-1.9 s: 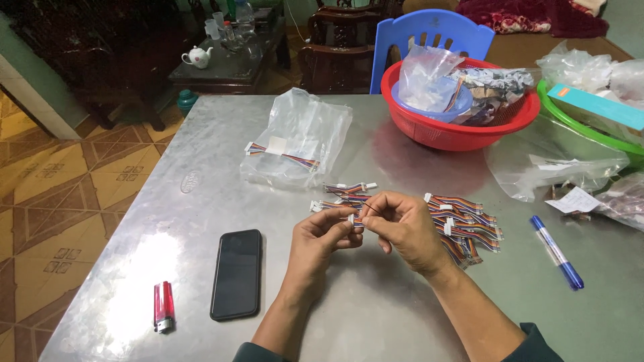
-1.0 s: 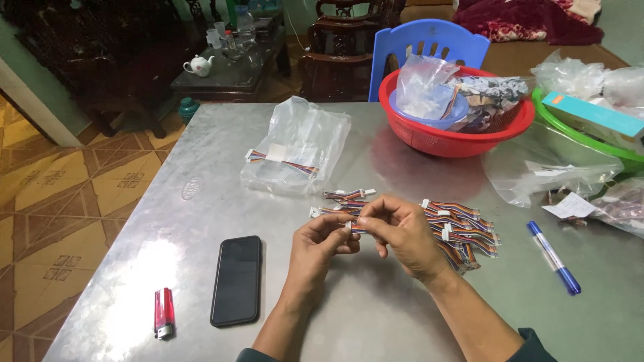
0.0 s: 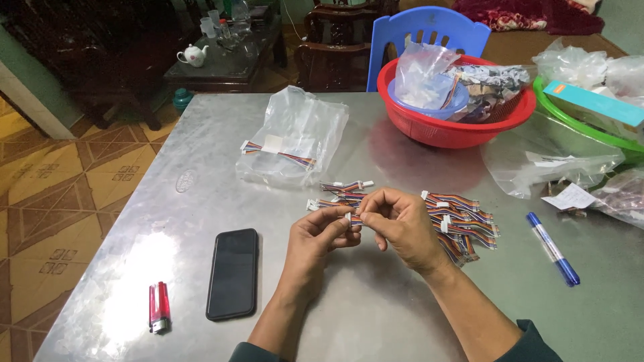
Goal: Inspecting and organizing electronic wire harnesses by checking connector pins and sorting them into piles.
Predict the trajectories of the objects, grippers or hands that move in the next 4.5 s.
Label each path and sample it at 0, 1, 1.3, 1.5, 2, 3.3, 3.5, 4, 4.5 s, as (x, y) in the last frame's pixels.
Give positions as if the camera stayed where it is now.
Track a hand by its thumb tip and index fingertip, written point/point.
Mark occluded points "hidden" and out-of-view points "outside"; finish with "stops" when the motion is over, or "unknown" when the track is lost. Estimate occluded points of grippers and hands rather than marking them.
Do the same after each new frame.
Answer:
multicolored wire harness with white connectors: hidden hidden hidden hidden (431, 205) (357, 196) (357, 202) (357, 212) (353, 213)
left hand: (348, 220)/(354, 213) (347, 219)/(351, 211) (344, 213)/(353, 224) (346, 215)/(350, 227) (313, 205)/(322, 196) (361, 222)/(358, 227) (355, 224)/(354, 230) (361, 236)/(359, 234) (360, 234)/(352, 237)
right hand: (361, 215)/(366, 223) (355, 221)/(360, 223) (354, 219)/(358, 226) (353, 222)/(357, 230) (423, 199)/(429, 206) (354, 214)/(361, 216) (352, 218)/(355, 223) (352, 221)/(365, 228) (363, 202)/(355, 206)

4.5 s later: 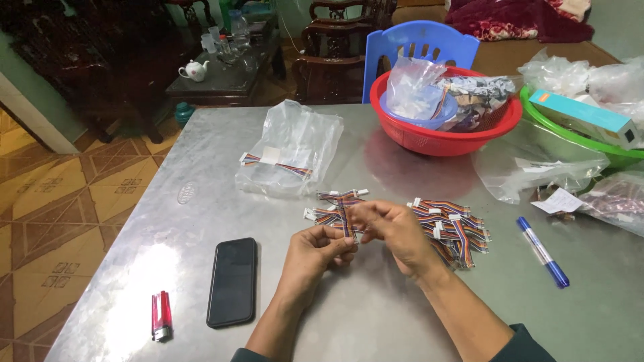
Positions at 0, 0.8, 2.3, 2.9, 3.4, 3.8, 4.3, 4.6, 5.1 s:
multicolored wire harness with white connectors: (346, 220) (348, 214) (352, 214) (387, 205) (389, 204) (385, 205) (380, 208) (369, 214) (362, 218)
small white connector housing: hidden hidden hidden hidden hidden (298, 228) (293, 236) (336, 222) (340, 226)
left hand: (353, 240)/(345, 243) (343, 231)/(346, 233) (346, 233)/(349, 237) (310, 238)/(315, 229) (313, 236)/(315, 214) (301, 236)/(300, 222) (301, 223)/(301, 220) (337, 230)/(334, 222) (349, 228)/(341, 219)
right hand: (355, 209)/(348, 214) (348, 224)/(350, 226) (353, 220)/(353, 219) (372, 202)/(376, 205) (375, 204)/(374, 201) (375, 209)/(372, 207) (361, 214)/(363, 210) (353, 224)/(355, 220) (349, 225)/(353, 226)

